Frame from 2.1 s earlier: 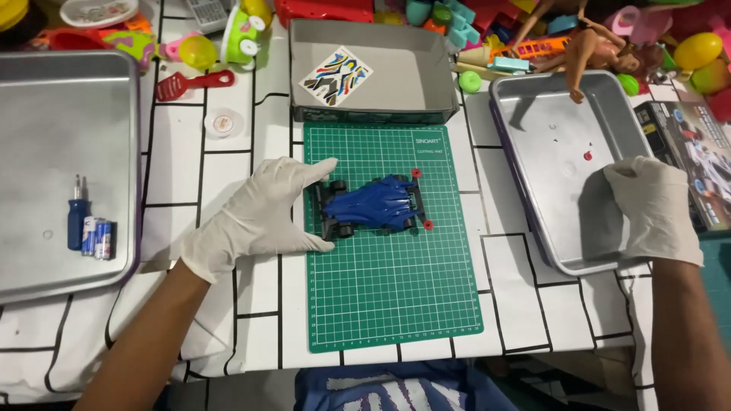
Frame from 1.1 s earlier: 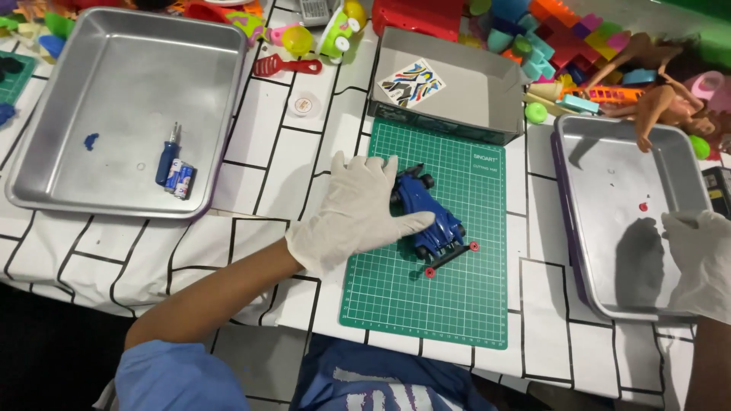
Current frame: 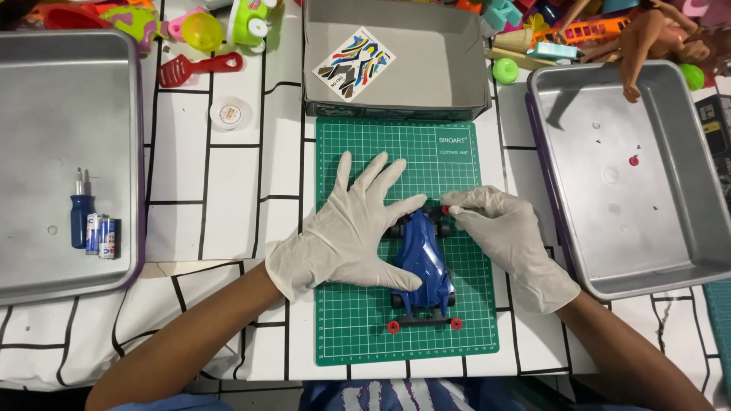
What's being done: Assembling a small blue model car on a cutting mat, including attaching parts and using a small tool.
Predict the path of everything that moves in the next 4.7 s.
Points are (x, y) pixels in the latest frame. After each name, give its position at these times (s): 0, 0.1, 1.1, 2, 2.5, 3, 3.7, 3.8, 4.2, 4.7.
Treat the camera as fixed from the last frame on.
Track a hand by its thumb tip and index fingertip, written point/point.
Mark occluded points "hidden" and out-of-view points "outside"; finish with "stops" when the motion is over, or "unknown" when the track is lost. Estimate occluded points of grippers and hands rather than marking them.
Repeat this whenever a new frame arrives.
blue model car: (421, 263) (421, 262) (424, 267) (425, 261) (409, 249) (378, 239) (365, 233) stops
small red guide roller: (445, 210) (444, 209) (449, 212) (450, 212) (463, 246) (423, 280) stops
small red guide roller: (634, 161) (634, 161) (634, 161) hidden hidden (517, 179) (435, 220) (435, 221) (432, 218) (429, 218)
left hand: (422, 288)/(428, 196) (421, 288)/(427, 195) (421, 284)/(423, 185) (459, 272)/(400, 275) (412, 277)/(392, 244) (371, 262)/(389, 221) (312, 222)/(333, 153) (312, 214)/(329, 152) (364, 220)/(357, 157) (366, 224)/(358, 158)
right hand: (454, 213)/(449, 209) (450, 213)/(445, 200) (652, 148)/(650, 165) (632, 164)/(635, 167) (647, 165)/(648, 155) (518, 185)/(527, 174) (443, 222)/(437, 220) (445, 226)/(437, 217) (434, 224)/(429, 221) (431, 227)/(427, 219)

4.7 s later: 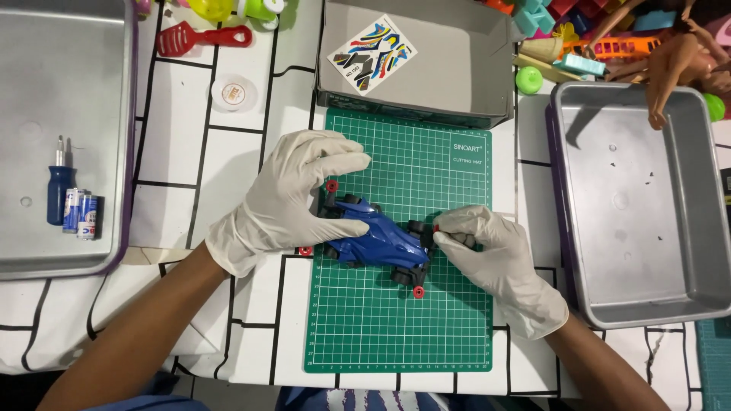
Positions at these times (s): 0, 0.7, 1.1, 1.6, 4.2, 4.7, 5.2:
blue model car: (376, 241) (377, 242) (376, 243) (378, 240) (361, 231) stops
left hand: (373, 231)/(371, 160) (375, 236)/(371, 165) (372, 238)/(370, 165) (379, 234)/(369, 167) (322, 225)/(298, 200) unknown
right hand: (436, 237)/(433, 228) (434, 228)/(433, 211) (444, 228)/(445, 215) (454, 217)/(446, 219) outside (707, 231)/(714, 250) (660, 241)/(667, 227)

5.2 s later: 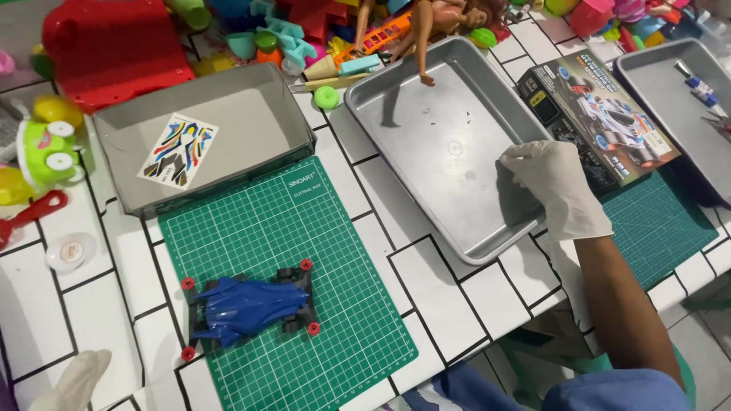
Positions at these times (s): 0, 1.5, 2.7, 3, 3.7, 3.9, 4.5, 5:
blue model car: (249, 308) (276, 301) (268, 302) (268, 302) (273, 301) (272, 302) (274, 301) (279, 298)
right hand: (508, 167)/(507, 153) (350, 258)/(333, 240) (313, 257)/(308, 229) (319, 254)/(313, 225) (306, 262)/(257, 262) (303, 266)/(254, 264) (306, 265)/(242, 266) (307, 266)/(251, 253)

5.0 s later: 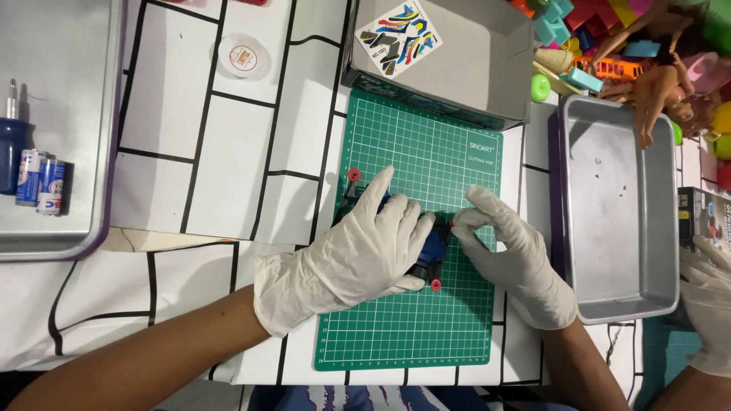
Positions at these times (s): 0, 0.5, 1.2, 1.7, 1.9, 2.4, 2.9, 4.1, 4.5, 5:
blue model car: (404, 235) (404, 234) (406, 229) (436, 268) stops
left hand: (426, 295)/(424, 207) (428, 293)/(427, 206) (473, 269)/(481, 232) (507, 286)/(518, 243) (512, 268)/(510, 233) (626, 383)/(596, 352) (624, 398)/outside unknown
right hand: (468, 227)/(473, 189) (469, 226)/(478, 186) (490, 245)/(493, 192) (479, 214)/(481, 189) (490, 212)/(494, 187) outside outside outside (457, 386)/outside outside

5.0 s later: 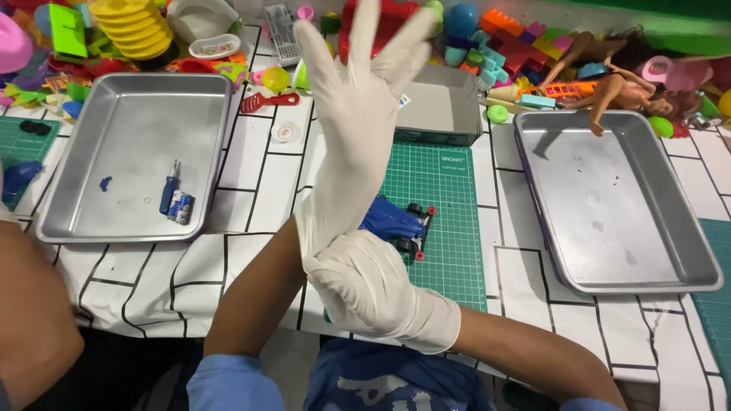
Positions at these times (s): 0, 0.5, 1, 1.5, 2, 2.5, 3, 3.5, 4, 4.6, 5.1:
blue model car: (391, 223) (391, 223) (391, 223) (384, 201) (383, 209) (386, 216) stops
left hand: (325, 47)/outside (350, 96)/(452, 28) (408, 221)/(409, 133) (409, 260)/(406, 213) (409, 243)/(403, 203) stops
right hand: (318, 267)/(307, 259) (316, 261)/(304, 250) (455, 204)/(464, 206) (458, 215)/(457, 205) (456, 211)/(453, 205) (436, 202)/(432, 198) (435, 206)/(431, 201) (432, 209)/(429, 203) (440, 218)/(435, 211) (435, 211)/(425, 205) (434, 208)/(426, 203)

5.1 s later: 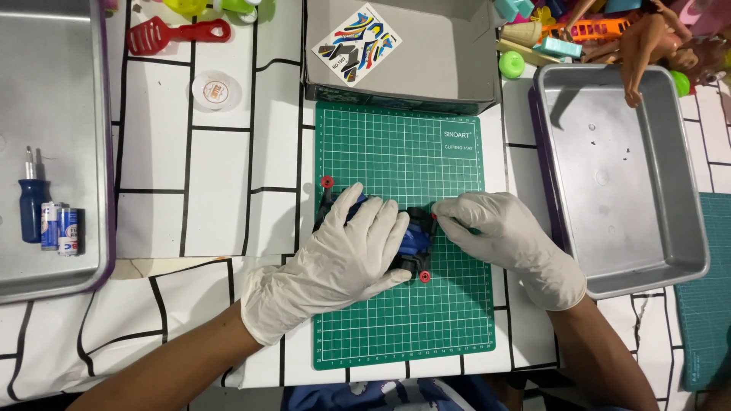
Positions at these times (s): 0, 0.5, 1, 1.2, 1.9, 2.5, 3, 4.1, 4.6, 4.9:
blue model car: (382, 231) (384, 231) (393, 230) (388, 210) stops
left hand: (410, 269)/(405, 216) (412, 277)/(401, 218) (419, 271)/(409, 215) (419, 253)/(405, 196) (402, 236)/(402, 198) (404, 229)/(403, 197) (405, 226)/(404, 198) (406, 221)/(406, 197) (407, 224)/(407, 197) (399, 209)/(404, 197)
right hand: (444, 214)/(435, 209) (544, 194)/(534, 177) (633, 161)/(622, 153) (638, 158)/(632, 167) (445, 238)/(449, 225) (442, 240)/(459, 225) (439, 239)/(451, 228) (436, 246)/(440, 244) (442, 240)/(441, 244) (438, 250)/(442, 238)

